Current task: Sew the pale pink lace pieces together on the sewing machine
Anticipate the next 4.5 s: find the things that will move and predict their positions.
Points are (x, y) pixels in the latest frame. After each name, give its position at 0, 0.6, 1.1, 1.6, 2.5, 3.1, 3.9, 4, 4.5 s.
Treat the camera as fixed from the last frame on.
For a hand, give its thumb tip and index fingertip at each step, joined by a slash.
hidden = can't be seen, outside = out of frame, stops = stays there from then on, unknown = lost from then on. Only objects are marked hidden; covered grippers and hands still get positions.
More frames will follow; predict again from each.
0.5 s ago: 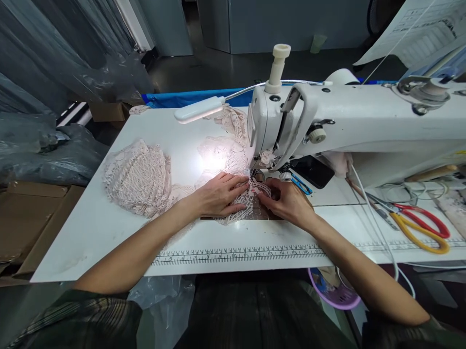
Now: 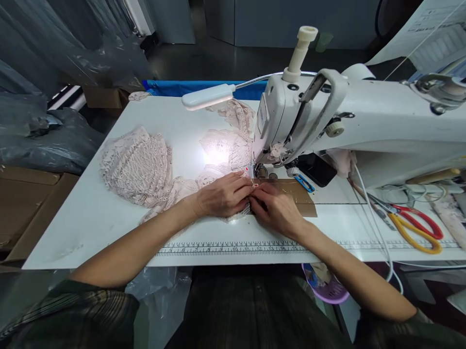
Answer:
pale pink lace piece: (234, 202) (239, 196) (239, 196) (238, 195) (237, 194) (237, 195) (238, 191) stops
left hand: (249, 199)/(254, 192) (246, 195)/(246, 197) (246, 194)/(251, 194) (246, 195)/(251, 193) (247, 198)/(251, 182) stops
right hand: (254, 198)/(250, 198) (261, 190)/(250, 179) (265, 191)/(254, 182) (264, 196)/(251, 190) stops

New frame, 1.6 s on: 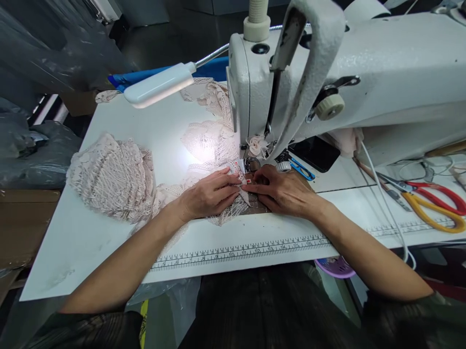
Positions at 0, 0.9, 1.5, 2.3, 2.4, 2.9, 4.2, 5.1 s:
pale pink lace piece: (229, 197) (227, 195) (228, 196) (228, 192) (228, 191) (226, 191) (224, 189) (222, 183)
left hand: (236, 196)/(242, 193) (239, 198)/(241, 179) (243, 191)/(241, 180) (240, 191)/(245, 177) (241, 192)/(246, 177) (242, 194)/(244, 178) (241, 194)/(244, 178) (242, 183)/(245, 174)
right hand: (258, 193)/(243, 189) (255, 196)/(243, 190) (257, 196)/(245, 190) (254, 194)/(246, 189) (255, 194)/(246, 190) (256, 195)/(245, 189) (256, 193)/(244, 189) (256, 186)/(245, 177)

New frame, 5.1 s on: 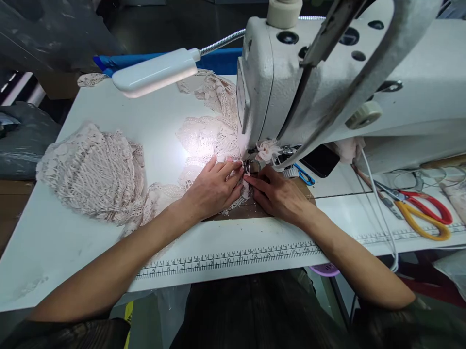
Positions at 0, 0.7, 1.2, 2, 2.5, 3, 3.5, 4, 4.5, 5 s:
pale pink lace piece: (221, 184) (220, 184) (230, 187) (220, 178) (222, 176) (223, 176) (216, 178) (216, 177) (214, 171) (214, 167)
left hand: (242, 186)/(245, 176) (245, 193)/(247, 186) (240, 181)/(240, 183) (247, 191)/(247, 192) (245, 192)/(247, 194) (246, 199)/(250, 196) (245, 203)/(249, 197) (244, 202)/(248, 195) (243, 198)/(244, 189) (242, 195)/(245, 183)
right hand: (256, 189)/(245, 179) (272, 177)/(265, 175) (272, 173)/(266, 174) (260, 188)/(247, 176) (263, 183)/(249, 170) (260, 188)/(247, 177) (260, 191)/(245, 181) (259, 191)/(246, 178) stops

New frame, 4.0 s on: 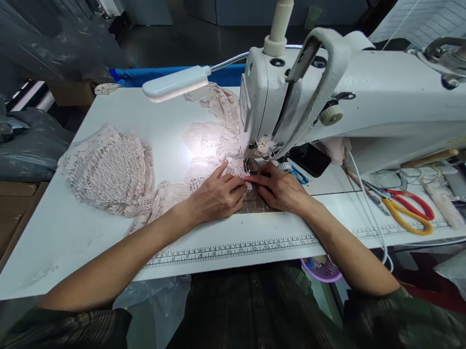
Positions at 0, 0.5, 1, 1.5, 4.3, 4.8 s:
left hand: (244, 197)/(247, 191) (243, 193)/(244, 186) (242, 191)/(244, 181) (242, 188)/(243, 176) (218, 161)/(220, 146) (218, 161)/(220, 136)

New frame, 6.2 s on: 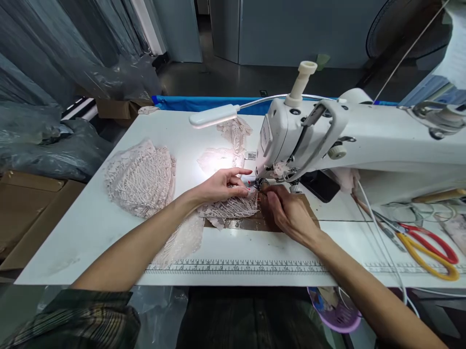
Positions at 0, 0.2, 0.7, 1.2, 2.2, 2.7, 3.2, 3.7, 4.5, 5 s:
pale pink lace piece: (232, 206) (228, 207) (228, 205) (230, 199) (245, 171) stops
pale pink lace piece: (183, 240) (183, 240) (183, 240) (183, 240) (181, 234) (205, 223) (219, 227) (238, 231) (237, 220) (237, 223)
blue thread snips: (264, 194) (251, 191) (251, 189) (269, 194) (309, 203) stops
left hand: (249, 194)/(252, 174) (248, 194)/(252, 174) (247, 192)/(250, 172) (241, 177)/(236, 170) (206, 207)/(209, 198) (223, 199)/(216, 199) (246, 211)/(244, 202) (259, 216)/(253, 208) (252, 200)/(248, 201) (245, 215)/(235, 215)
right hand: (268, 197)/(265, 198) (253, 190)/(257, 196) (251, 189)/(256, 196) (276, 191)/(278, 200) unknown

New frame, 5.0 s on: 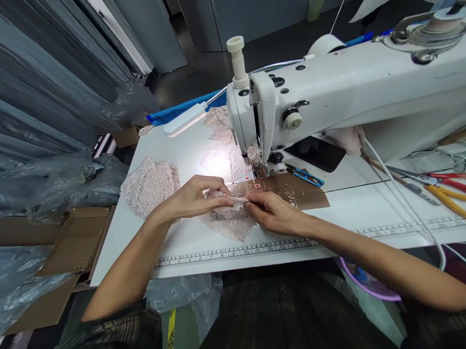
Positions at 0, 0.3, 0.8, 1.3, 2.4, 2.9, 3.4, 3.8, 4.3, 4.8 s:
pale pink lace piece: (233, 213) (229, 210) (235, 200) (241, 196) (237, 189) (231, 192) (230, 193) (231, 195) (232, 194) (232, 191)
left hand: (235, 204)/(229, 206) (239, 184)/(234, 190) (247, 169)/(244, 174) (242, 206)/(243, 199) (239, 191)/(245, 188) (249, 208)/(256, 205) (252, 211)/(254, 208) (250, 213)/(252, 213) (250, 209)/(254, 206) (252, 211)/(255, 208)
right hand: (245, 208)/(252, 216) (241, 203)/(247, 211) (257, 204)/(249, 196) (269, 183)/(257, 179) (269, 202)/(258, 201) (273, 187)/(257, 184) (270, 184)/(257, 176) (263, 191)/(250, 186) (274, 187)/(257, 184) (271, 192)/(254, 188)

